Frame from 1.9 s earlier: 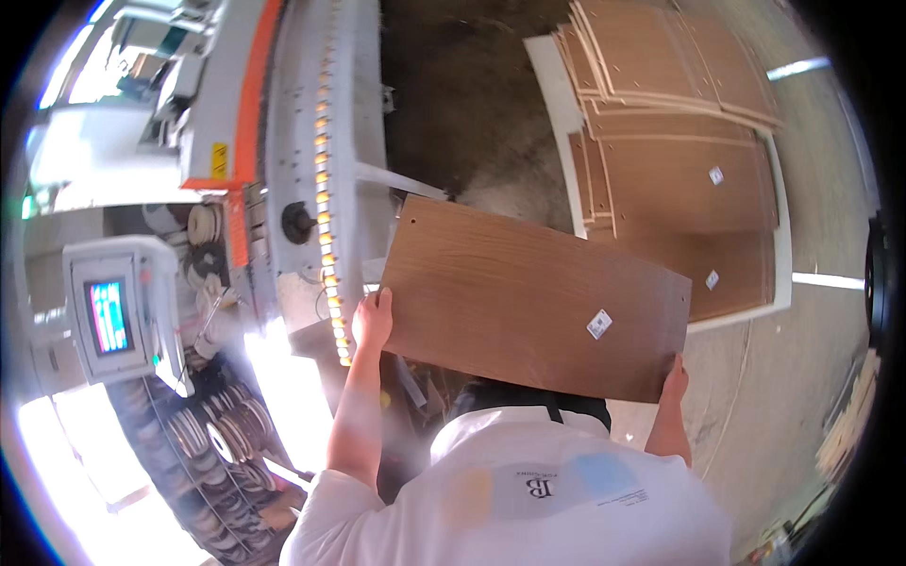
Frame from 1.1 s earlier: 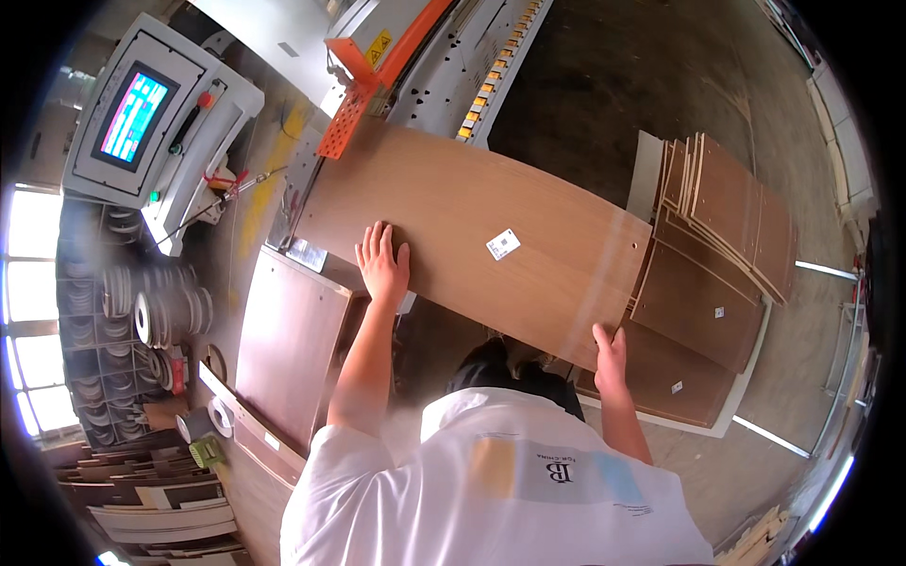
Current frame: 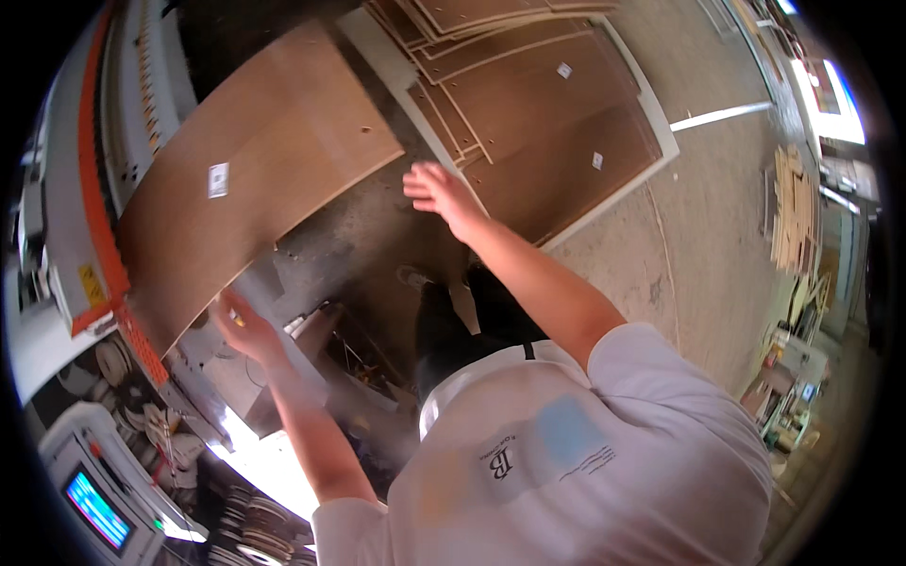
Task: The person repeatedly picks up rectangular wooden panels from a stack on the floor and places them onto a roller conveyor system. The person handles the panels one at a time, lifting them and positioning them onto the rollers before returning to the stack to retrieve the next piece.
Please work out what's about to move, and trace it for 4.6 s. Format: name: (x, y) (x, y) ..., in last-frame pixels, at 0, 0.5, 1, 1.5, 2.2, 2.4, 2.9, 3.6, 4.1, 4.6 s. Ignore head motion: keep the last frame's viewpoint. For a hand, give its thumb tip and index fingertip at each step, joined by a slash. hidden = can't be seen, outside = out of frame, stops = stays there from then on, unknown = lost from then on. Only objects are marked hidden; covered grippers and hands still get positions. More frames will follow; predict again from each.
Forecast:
long brown wooden panel: (255, 177) (163, 22) stops
long brown grooved panel: (571, 174) (571, 174) (564, 168) (571, 168) (552, 172) (522, 196) (549, 171) (347, 301) (240, 347) (223, 286)
left hand: (237, 298)/(226, 291) (440, 338)/(437, 335) (443, 340)/(439, 341) (459, 332)/(456, 333) (452, 290)/(465, 297) (422, 287)/(424, 291) (397, 287)/(400, 291) (329, 358)/(333, 342) (320, 350)/(331, 343) (294, 314)/(306, 310)
right hand: (419, 167)/(412, 169) (537, 253)/(539, 261) (569, 225)/(561, 238) (574, 235)/(563, 245) (474, 290)/(464, 306) (522, 266)/(516, 284) (613, 252)/(621, 267) (588, 165)/(587, 180) (506, 187)/(519, 181) (482, 131)/(495, 131)

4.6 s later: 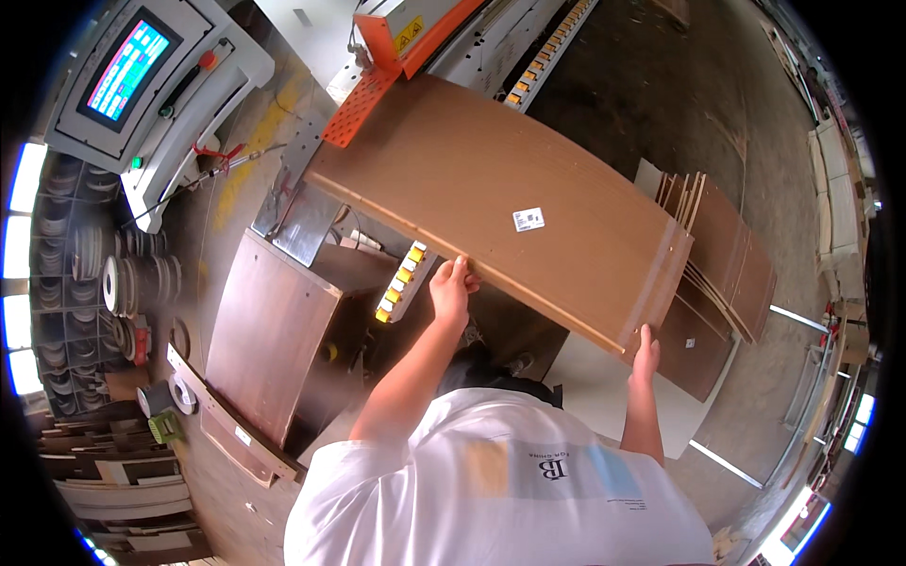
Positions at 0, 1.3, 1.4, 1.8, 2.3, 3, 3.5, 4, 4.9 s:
long brown grooved panel: (510, 207) hidden hidden hidden hidden hidden hidden hidden (718, 201)
long brown wooden panel: (691, 340) (691, 340) (691, 340) (691, 340) (665, 333) (656, 332) (661, 339) (645, 344) (605, 274)
left hand: (462, 259)/(469, 268) (490, 374)/(490, 365) (487, 371)/(491, 362) (488, 369)/(486, 359) (490, 348)/(486, 342) (488, 344)/(484, 340) (548, 358)/(548, 358) (627, 358)/(625, 353) (584, 341)/(584, 329)
right hand: (646, 325)/(644, 331) (619, 330)/(639, 303) (622, 330)/(641, 296) (625, 333)/(643, 297) (647, 356)/(651, 360) (648, 363)/(641, 365) (656, 374)/(649, 374) (638, 371)/(632, 371) (684, 362)/(673, 354)

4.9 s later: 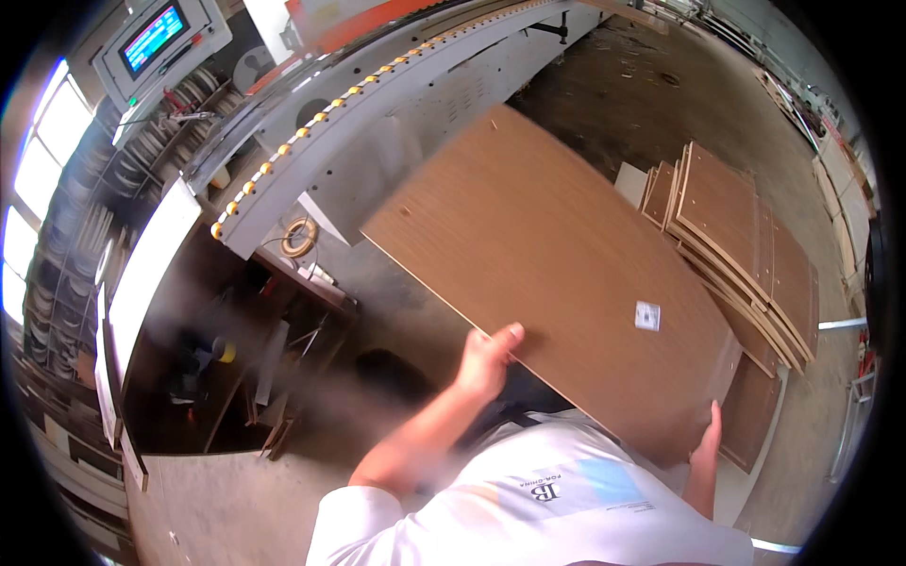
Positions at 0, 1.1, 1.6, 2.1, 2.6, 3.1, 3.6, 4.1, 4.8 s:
long brown wooden panel: (573, 276) (360, 170) (420, 121) (530, 99) (513, 14) stops
square brown wooden panel: (752, 403) (752, 403) (752, 403) (752, 403) (690, 373) (648, 382) (665, 383) (488, 211) (240, 154)
left hand: (515, 329)/(521, 317) (318, 240)/(285, 229) (367, 178)/(333, 167) (409, 141)/(388, 128) (419, 343)/(421, 343) (454, 350)/(455, 344) (460, 349)/(462, 345) (452, 353)/(454, 346) (294, 225)/(272, 195)
right hand: (716, 402)/(697, 400) (535, 235)/(512, 235) (566, 172)/(541, 179) (576, 274)/(572, 267) (711, 401)/(733, 411) (670, 438)/(657, 440) (710, 431)/(698, 421) (601, 249)/(576, 244) (318, 132)/(320, 145)

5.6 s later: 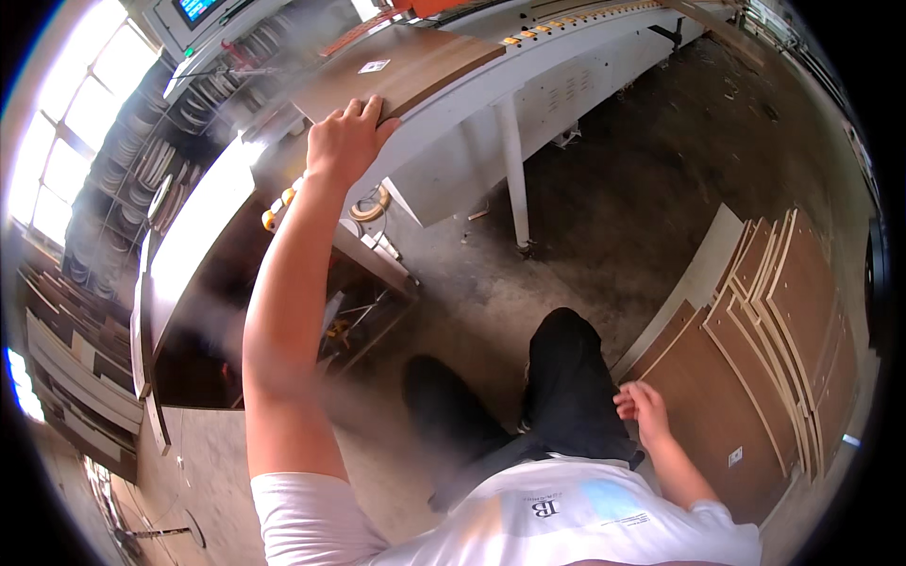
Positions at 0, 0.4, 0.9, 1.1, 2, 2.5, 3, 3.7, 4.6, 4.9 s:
square brown wooden panel: (392, 71) (458, 35) (641, 85) (641, 85) hidden hidden hidden hidden hidden hidden
long brown grooved panel: (708, 417) (708, 417) (716, 434) (718, 434) (713, 452) (657, 433) (644, 364) (581, 262) (564, 169) (596, 143)
left hand: (394, 123)/(374, 101) (445, 82)/(427, 58) (581, 396)/(590, 379) (576, 415)/(587, 405) (653, 439)/(653, 444) (597, 420)/(602, 422) (561, 400)/(572, 382) (397, 248)/(398, 226) (424, 167)/(415, 149) (470, 126)/(457, 116)
right hand: (633, 385)/(622, 391) (679, 461)/(656, 466) (685, 468)/(672, 464) (682, 472)/(672, 468) (678, 472)/(655, 470) (713, 536)/(713, 550) (738, 512)/(725, 502) (746, 443)/(732, 414) (754, 347)/(737, 319) (770, 288)/(750, 272)

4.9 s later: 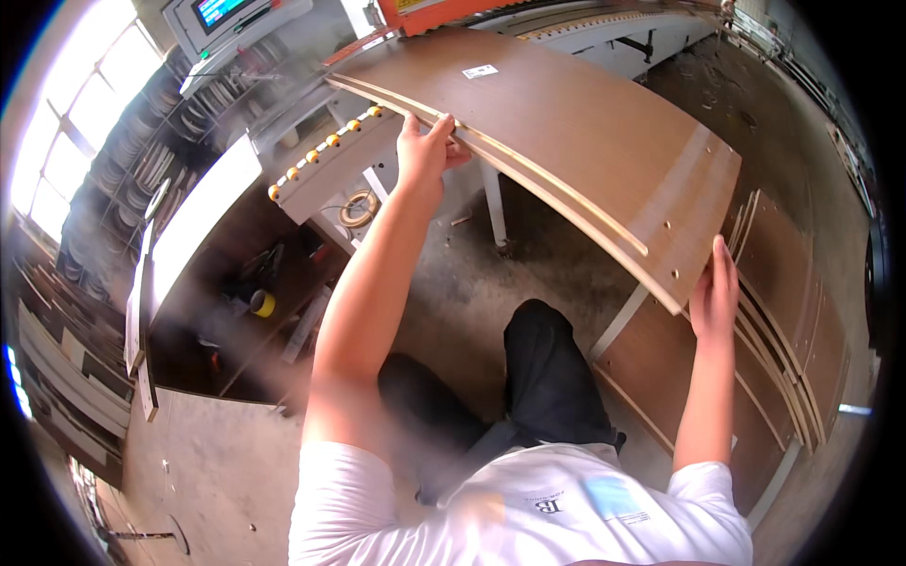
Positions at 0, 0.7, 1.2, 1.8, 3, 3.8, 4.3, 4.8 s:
long brown grooved panel: (559, 134) (693, 34) (693, 34) (693, 34) (693, 34) (693, 34) (693, 34) hidden
long brown grooved panel: (672, 379) (699, 405) (691, 407) (685, 397) (612, 326) (513, 236) (511, 193) (578, 151)
left hand: (450, 118)/(440, 112) (559, 365)/(566, 359) (569, 396)/(575, 394) (627, 389)/(631, 399) (518, 353)/(524, 320) (380, 200)/(346, 193) (376, 178)/(359, 162) (445, 123)/(435, 119)
right hand: (724, 238)/(704, 229) (660, 438)/(643, 443) (662, 442)/(647, 446) (643, 422)/(623, 423) (750, 472)/(738, 466) (694, 366)/(676, 351) (685, 318)/(668, 309) (721, 243)/(703, 234)

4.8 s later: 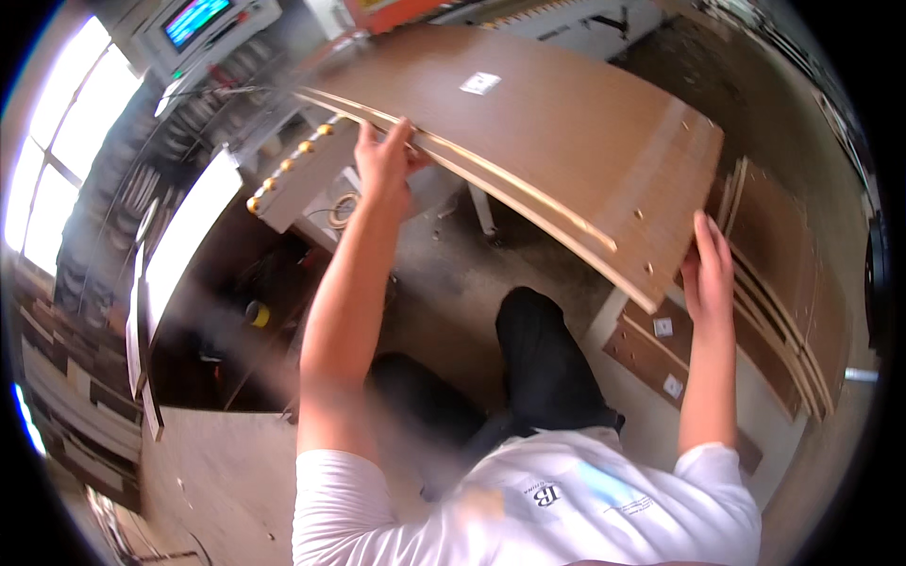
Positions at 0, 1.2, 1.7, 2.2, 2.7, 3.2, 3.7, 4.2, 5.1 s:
long brown grooved panel: (545, 134) (540, 17) (540, 17) (540, 17) (540, 17) (540, 17) hidden hidden hidden
narrow brown wooden strip: (675, 388) (642, 352) (419, 366) (173, 339) (154, 330) (148, 285) stops
small brown grooved panel: (665, 328) (665, 328) (665, 328) (665, 328) (665, 328) (644, 302) (631, 308) (609, 299) (412, 105)
left hand: (408, 121)/(399, 118) (543, 371)/(568, 342) (412, 325)/(431, 318) (230, 407)/(196, 386) (177, 369)/(163, 370) (242, 322)/(234, 302) (399, 325)/(403, 305) (455, 317)/(461, 299) (407, 169)/(429, 152)
right hand: (704, 214)/(686, 207) (678, 399)/(695, 363) (616, 295)/(586, 258) (454, 271)/(430, 236) (548, 291)/(545, 266) (630, 333)/(650, 297) (625, 340)/(654, 296) (602, 318)/(636, 296) (507, 144)/(485, 152)

